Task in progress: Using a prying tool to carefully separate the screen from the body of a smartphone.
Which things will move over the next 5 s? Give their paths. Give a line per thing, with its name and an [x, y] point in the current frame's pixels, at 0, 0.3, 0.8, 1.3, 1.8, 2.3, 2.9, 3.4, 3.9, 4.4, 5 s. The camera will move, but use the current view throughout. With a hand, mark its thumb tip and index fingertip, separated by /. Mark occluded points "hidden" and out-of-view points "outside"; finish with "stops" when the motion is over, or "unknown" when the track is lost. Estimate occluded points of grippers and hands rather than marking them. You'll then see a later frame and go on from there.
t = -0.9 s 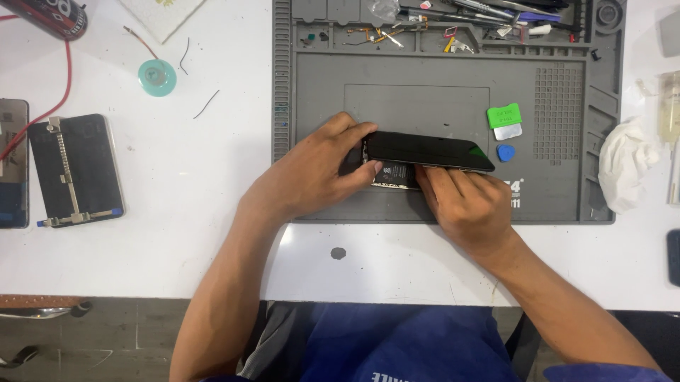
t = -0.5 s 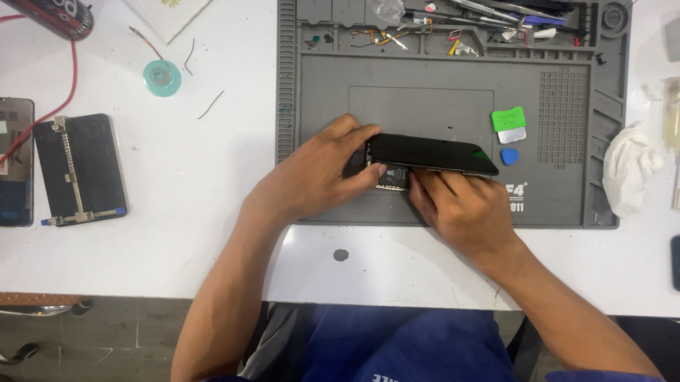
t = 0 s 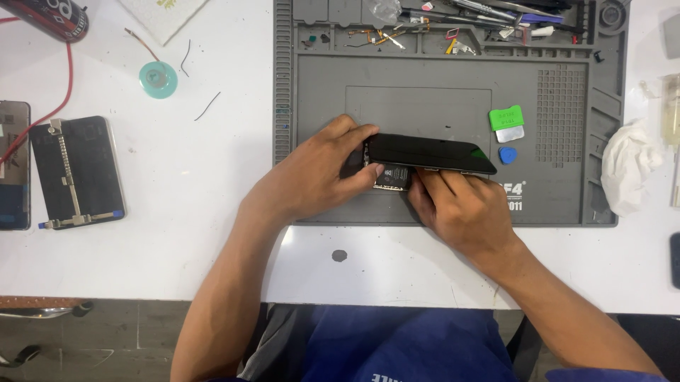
black smartphone screen: [430, 154] [430, 151] [431, 152] [431, 152] [432, 150] [433, 150] [432, 148] [433, 148] [432, 149] [435, 139] [448, 108]
left hand: [390, 164]/[371, 133] [391, 164]/[372, 132] [389, 164]/[371, 132] [389, 161]/[372, 132] [390, 161]/[372, 132] [391, 159]/[374, 132] [392, 160]/[373, 131] [391, 161]/[373, 130] [389, 158]/[374, 131] [383, 144]/[382, 128] [372, 104]/[365, 143]
right hand: [411, 175]/[419, 172] [409, 172]/[418, 166] [415, 175]/[421, 169] [414, 170]/[423, 169] [423, 182]/[426, 180] [412, 189]/[417, 187] [417, 193]/[410, 162] [396, 193]/[390, 165] [436, 192]/[447, 182] [483, 144]/[483, 135] [494, 109]/[514, 73]

